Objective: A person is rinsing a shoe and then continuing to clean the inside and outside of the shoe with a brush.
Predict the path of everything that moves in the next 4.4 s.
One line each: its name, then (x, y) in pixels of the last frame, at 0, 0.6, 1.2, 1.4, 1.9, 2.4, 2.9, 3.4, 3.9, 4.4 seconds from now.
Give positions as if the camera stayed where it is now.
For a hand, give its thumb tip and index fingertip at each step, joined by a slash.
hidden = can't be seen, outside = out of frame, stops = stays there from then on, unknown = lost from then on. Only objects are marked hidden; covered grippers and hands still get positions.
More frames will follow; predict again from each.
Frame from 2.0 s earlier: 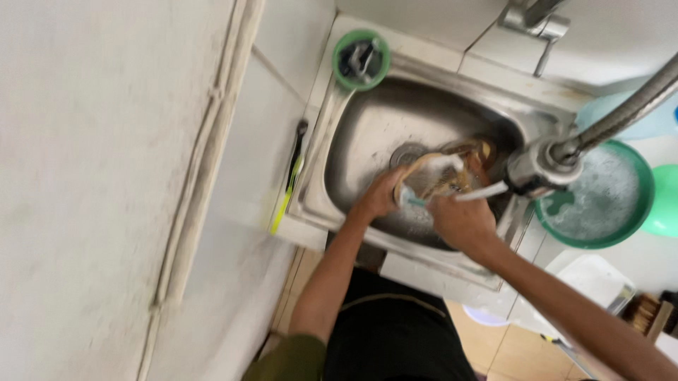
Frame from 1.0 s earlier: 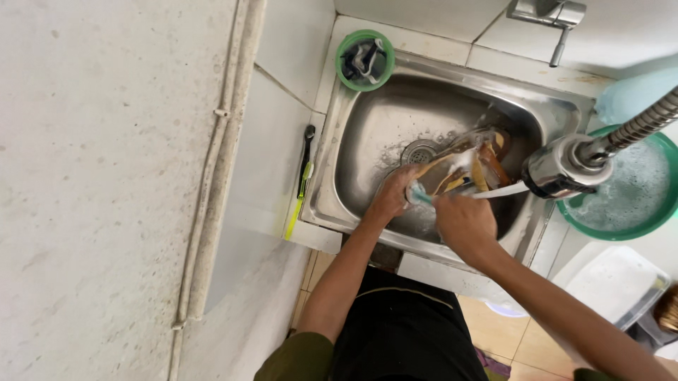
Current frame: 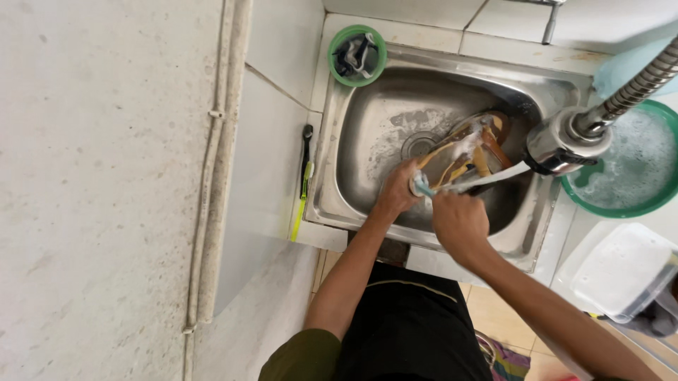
teal scrub brush: (427, 190) (425, 189) (432, 196) (426, 191) (425, 180) (424, 186) (424, 186) (456, 191) (430, 181) (435, 190)
left hand: (445, 196)/(434, 153) (450, 194)/(437, 150) (439, 195)/(431, 153) (443, 202)/(432, 152) (434, 202)/(434, 153) (436, 205)/(435, 159) (446, 202)/(441, 153) (425, 204)/(428, 163) (404, 163)/(399, 151) (400, 160)/(404, 147)
right hand: (447, 214)/(446, 222) (437, 207)/(437, 215) (449, 223)/(449, 226) (441, 208)/(441, 216) (443, 187)/(454, 191) (446, 207)/(456, 213) (438, 198)/(448, 208) (474, 204)/(486, 206) (442, 184)/(429, 180) (449, 209)/(436, 200)

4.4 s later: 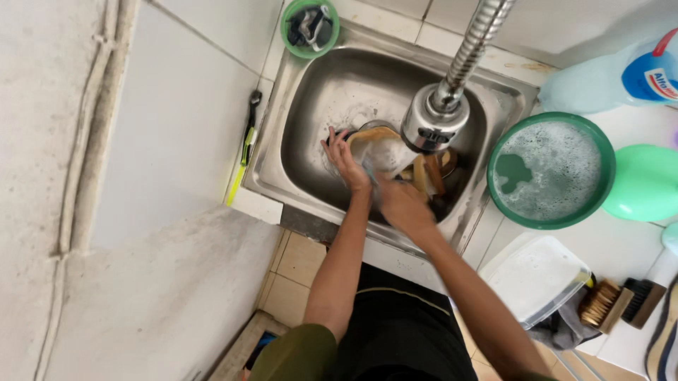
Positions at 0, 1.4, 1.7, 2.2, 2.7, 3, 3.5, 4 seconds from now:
tan and brown sneaker with black sole: (396, 157) (400, 167) (393, 167) (391, 165) (394, 155) (403, 161) (395, 133) (386, 137)
teal scrub brush: (374, 176) hidden hidden hidden (383, 180) (417, 171) (392, 138) (392, 125)
left hand: (339, 138)/(346, 126) (370, 196)/(354, 197) (366, 195)/(359, 195) (362, 198)/(365, 192) (353, 198)/(354, 196) (416, 219)/(416, 216) (431, 97)/(429, 109) (411, 81)/(408, 97)
right hand: (383, 196)/(374, 186) (412, 190)/(419, 196) (399, 205)/(410, 199) (415, 199)/(421, 195) (389, 196)/(388, 213) (413, 191)/(420, 193) (394, 137)/(395, 140) (384, 141)/(393, 139)

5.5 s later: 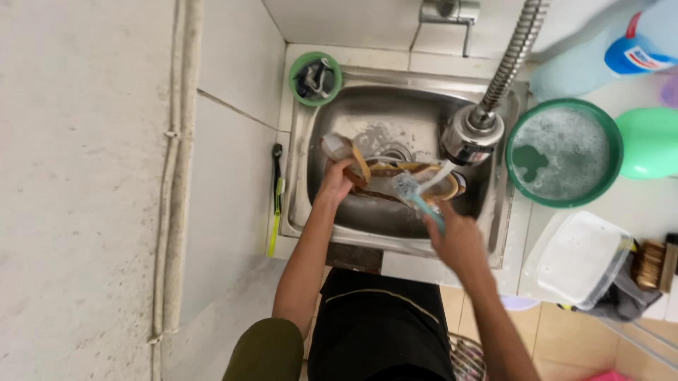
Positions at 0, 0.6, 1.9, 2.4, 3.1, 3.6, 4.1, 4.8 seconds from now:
tan and brown sneaker with black sole: (392, 178) (391, 185) (398, 189) (387, 183) (391, 195) (377, 171) (398, 186) (381, 191)
teal scrub brush: (423, 205) (343, 191) (425, 197) stops
left hand: (364, 158)/(352, 143) (324, 159)/(331, 156) (370, 161)/(379, 169) (363, 185)/(359, 163) (392, 168)/(365, 164) (385, 218)/(335, 165) (398, 208)/(383, 170) (387, 201)/(369, 164)
right hand: (420, 230)/(431, 215) (353, 209)/(347, 194) (410, 159)/(405, 156) (423, 164)/(411, 167) (389, 185)/(387, 162) (421, 148)/(399, 134) (426, 150)/(424, 155) (419, 153)/(418, 160)

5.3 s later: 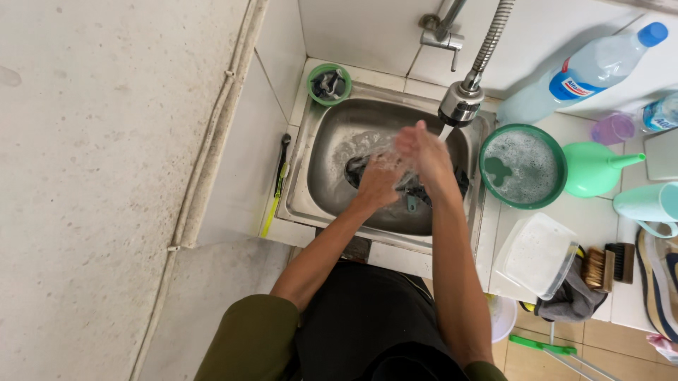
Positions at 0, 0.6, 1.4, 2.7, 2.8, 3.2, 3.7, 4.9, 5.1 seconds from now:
tan and brown sneaker with black sole: (397, 178) (407, 168) (386, 154) (386, 155) (378, 154) (365, 142) (364, 134) (391, 147) (392, 150)
chrome faucet lever: (454, 59) (454, 59) (454, 59) hidden hidden hidden (484, 40) (479, 18) (479, 18)
left hand: (397, 191)/(420, 158) (406, 194)/(399, 142) (383, 155)/(396, 167) (382, 165)/(363, 143) (374, 168)/(353, 140) (353, 169)/(327, 131) (356, 162)/(327, 126) (384, 177)/(356, 138) (387, 175)/(360, 138)
right hand: (423, 125)/(404, 137) (427, 139)/(418, 147) (415, 156)/(406, 167) (435, 164)/(423, 168) (422, 172)/(412, 170) (407, 184)/(405, 180) (486, 53)/(492, 36) (425, 163)/(428, 172) (425, 166)/(425, 177)

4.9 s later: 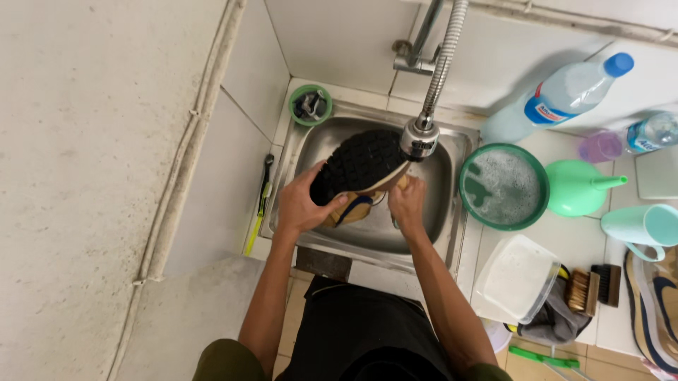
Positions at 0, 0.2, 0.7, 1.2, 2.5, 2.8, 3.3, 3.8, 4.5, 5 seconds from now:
tan and brown sneaker with black sole: (360, 175) (362, 177) (368, 179) (366, 178) (371, 169) (370, 165) (379, 178) (380, 176) (369, 185) (352, 197)
left hand: (351, 206)/(325, 167) (353, 205)/(329, 166) (355, 206)/(335, 165) (357, 204)/(334, 168) (360, 184)/(378, 183) (359, 167)/(366, 154) (365, 182)/(369, 184) (384, 214)/(351, 230) (325, 182)/(331, 193) (353, 210)/(377, 197)
right hand: (397, 188)/(399, 197) (397, 191)/(397, 202) (379, 201)/(378, 197) (392, 193)/(393, 203) (396, 175)/(388, 174) (401, 175)/(383, 181) (372, 191)/(369, 187) (405, 198)/(389, 193) (381, 227)/(389, 209) (396, 225)/(386, 224)

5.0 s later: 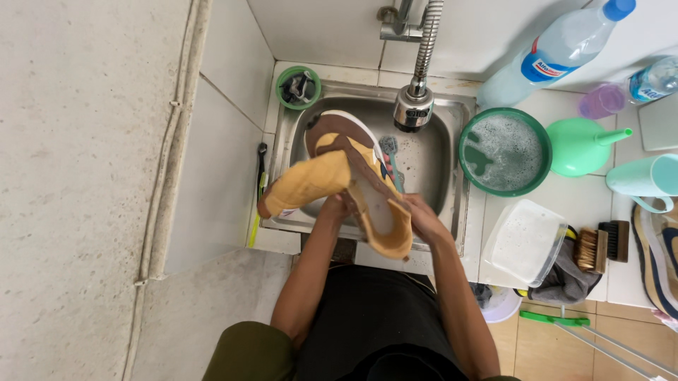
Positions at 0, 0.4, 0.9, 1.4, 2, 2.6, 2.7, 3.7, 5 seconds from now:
tan and brown sneaker with black sole: (352, 178) (353, 168) (347, 173) (353, 183) (385, 180) (382, 166) (378, 164) (393, 179) (534, 274)
left hand: (354, 190)/(378, 175) (381, 183)/(340, 140) (357, 165)/(317, 151) (342, 225)/(325, 147) (376, 229)/(367, 146) (386, 211)/(364, 133) (382, 207)/(360, 132) (385, 167)/(355, 153) (531, 245)/(537, 246)
right hand: (399, 202)/(388, 203) (378, 187)/(380, 189) (401, 167)/(391, 174) (416, 194)/(409, 181) (409, 215)/(409, 179) (404, 194)/(407, 208) (403, 192)/(407, 206) (434, 178)/(438, 163) outside/(600, 312)

